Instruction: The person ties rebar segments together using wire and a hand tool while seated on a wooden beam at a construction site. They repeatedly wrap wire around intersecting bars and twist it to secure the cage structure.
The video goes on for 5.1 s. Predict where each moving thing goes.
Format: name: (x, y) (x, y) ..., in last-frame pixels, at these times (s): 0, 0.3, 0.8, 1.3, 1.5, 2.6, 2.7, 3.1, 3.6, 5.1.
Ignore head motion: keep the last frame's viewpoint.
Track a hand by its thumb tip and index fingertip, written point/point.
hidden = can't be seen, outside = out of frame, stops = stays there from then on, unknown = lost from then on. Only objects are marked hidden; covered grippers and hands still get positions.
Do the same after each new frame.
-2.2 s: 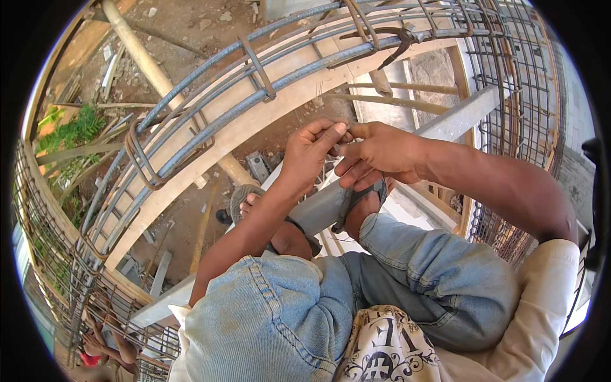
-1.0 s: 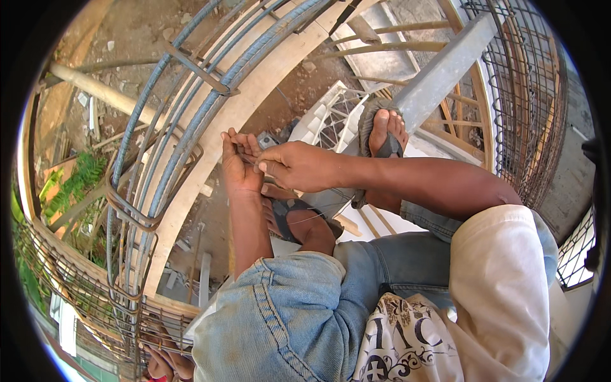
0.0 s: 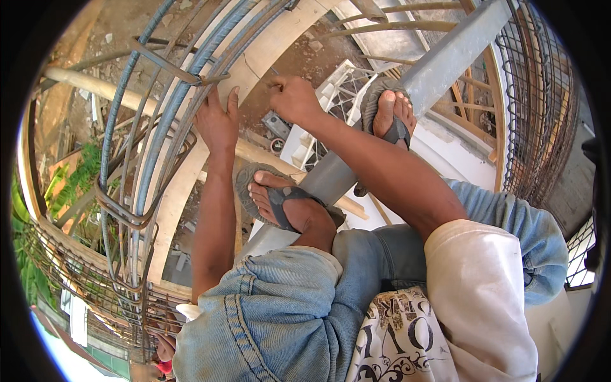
thin tie wire: (253, 71) (244, 64) (237, 70) (238, 71) (238, 70) (243, 74) (242, 73) (240, 69) (236, 69) (243, 71)
left hand: (236, 90)/(213, 82) (234, 78)/(224, 75) (240, 73)/(226, 76) (241, 73)/(235, 74) (236, 79)/(229, 71) (252, 81)/(236, 82) (251, 72)/(243, 78) (244, 77)/(239, 78) (243, 85)/(239, 80) (233, 89)/(213, 87)
right hand: (272, 90)/(270, 86) (257, 73)/(252, 67) (256, 78)/(245, 63) (254, 79)/(246, 69) (248, 72)/(246, 64) (252, 78)/(250, 77) (253, 80)/(253, 78) (245, 71)/(244, 68) (238, 65)/(249, 61) (240, 82)/(245, 70)

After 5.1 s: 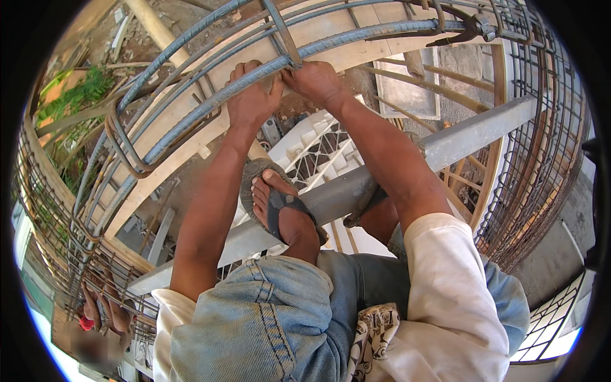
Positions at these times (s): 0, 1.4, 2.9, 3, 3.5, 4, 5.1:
left hand: (276, 81)/(259, 69) (274, 53)/(263, 54) (276, 93)/(282, 77) (275, 88)/(275, 72) (274, 72)/(266, 67) (276, 68)/(270, 68) (278, 69)/(273, 65)
right hand: (284, 78)/(293, 69) (287, 74)/(291, 59) (289, 75)/(294, 80) (291, 73)/(298, 76) (298, 88)/(298, 77) (279, 81)/(276, 78) (288, 90)/(282, 86)

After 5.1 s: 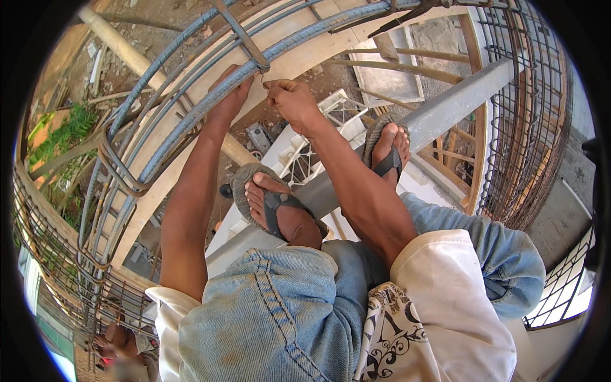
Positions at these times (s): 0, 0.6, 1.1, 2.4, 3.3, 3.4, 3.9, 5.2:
steel tying pincers: (412, 12) (408, 11) (517, 61) (276, 95) (287, 109) (287, 109) (285, 116) (283, 104)
left hand: (253, 76)/(248, 73) (250, 88)/(250, 76) (250, 87)/(249, 75) (266, 96)/(251, 74) (259, 95)/(245, 80) (261, 98)/(245, 82) (285, 81)/(280, 94) (297, 96)/(289, 118)
right hand: (266, 94)/(260, 92) (422, 13)/(426, 10) (546, 47)/(527, 32) (281, 114)/(281, 104) (274, 122)/(282, 124) (273, 121)/(282, 125) (273, 120)/(275, 120) (286, 134)/(296, 129)

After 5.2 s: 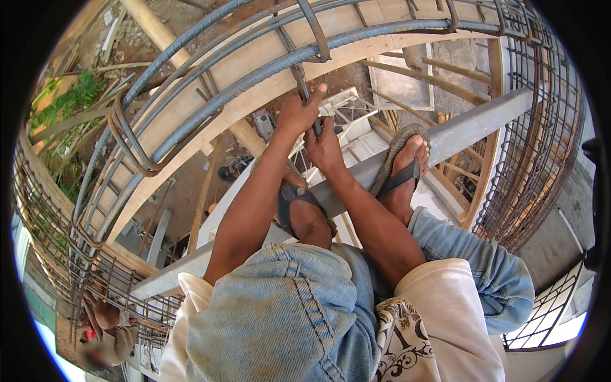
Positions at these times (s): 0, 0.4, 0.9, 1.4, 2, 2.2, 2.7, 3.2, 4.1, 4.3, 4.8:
steel tying pincers: (305, 95) (309, 94) (307, 102) (313, 97) (298, 93) (299, 101) (304, 103) (298, 97) (328, 107) (332, 109) (508, 81)
thin tie wire: (296, 66) (297, 65) (295, 68) (296, 65) (293, 67) (294, 65) (295, 64) (295, 65) (322, 58) stops
left hand: (323, 91)/(310, 111) (322, 84)/(322, 97) (318, 84)/(313, 97) (317, 80)/(320, 94) (317, 89)/(308, 101) (318, 95)/(314, 101) (315, 92)/(315, 102) (316, 94)/(307, 109) (320, 98)/(322, 100) (327, 108)/(326, 109) (294, 140)/(294, 131)
right hand: (306, 127)/(316, 123) (310, 127)/(322, 127) (295, 130)/(304, 140) (309, 140)/(336, 110) (294, 125)/(305, 123) (284, 134)/(290, 139) (289, 134)/(313, 122) (283, 139)/(284, 144) (318, 134)/(318, 143) (322, 142)/(321, 135) (474, 142)/(464, 83)

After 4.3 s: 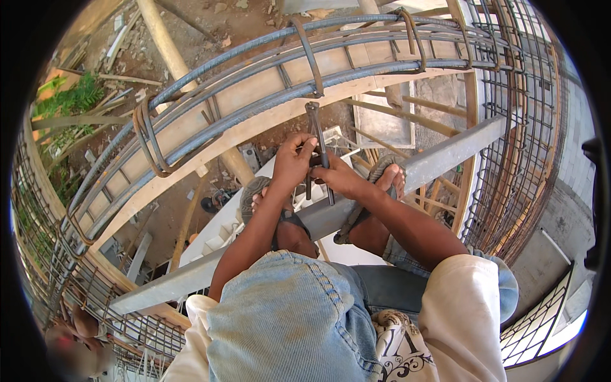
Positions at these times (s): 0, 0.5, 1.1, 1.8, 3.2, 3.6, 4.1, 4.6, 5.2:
steel tying pincers: (319, 141) (465, 106) (545, 156) (537, 104) (450, 72) stops
thin tie wire: hidden (280, 136) (281, 114) (289, 111) (322, 109) (307, 96) (310, 97) stops
left hand: (315, 140)/(314, 141) (288, 163)/(287, 156) (279, 137)/(277, 129) (273, 128)/(273, 122) (284, 97)/(281, 89) (286, 89)/(282, 82) (282, 97)/(276, 92) (304, 133)/(303, 106) (290, 107)/(289, 93)
right hand: (309, 171)/(308, 165) (437, 158)/(429, 113) (550, 92)/(530, 70) (506, 114)/(496, 100) (321, 122)/(318, 127) (309, 102)/(309, 100) (316, 102)/(309, 97) (323, 131)/(310, 112) (335, 115)/(321, 102)

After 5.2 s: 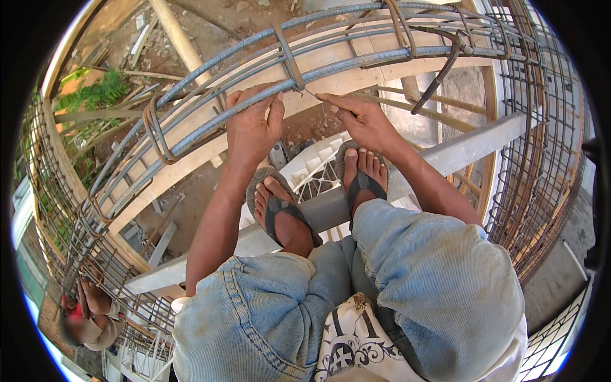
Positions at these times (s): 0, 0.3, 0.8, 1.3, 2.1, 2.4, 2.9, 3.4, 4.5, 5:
steel tying pincers: (450, 57) (450, 57) (450, 57) (450, 57) (485, 70) (547, 129) (470, 39) (336, 108) (339, 114) (334, 118)
thin tie wire: (308, 93) (307, 94) (300, 95) (302, 97) (312, 109) (312, 109) (312, 109) (311, 102) (301, 96) (302, 96)
left hand: (286, 100)/(285, 87) (290, 91)/(285, 89) (293, 90)/(286, 87) (292, 92)/(287, 90) (285, 104)/(286, 92) (286, 106)/(287, 90) (286, 106)/(291, 90) (294, 92)/(290, 87) stops
right hand: (334, 108)/(320, 95) (328, 114)/(317, 99) (309, 109)/(295, 106) (299, 102)/(297, 109) (466, 98)/(452, 113) (545, 154)/(533, 164) (445, 59)/(453, 66) (367, 149)/(365, 143) (367, 150)/(369, 131) (361, 161)/(370, 140)

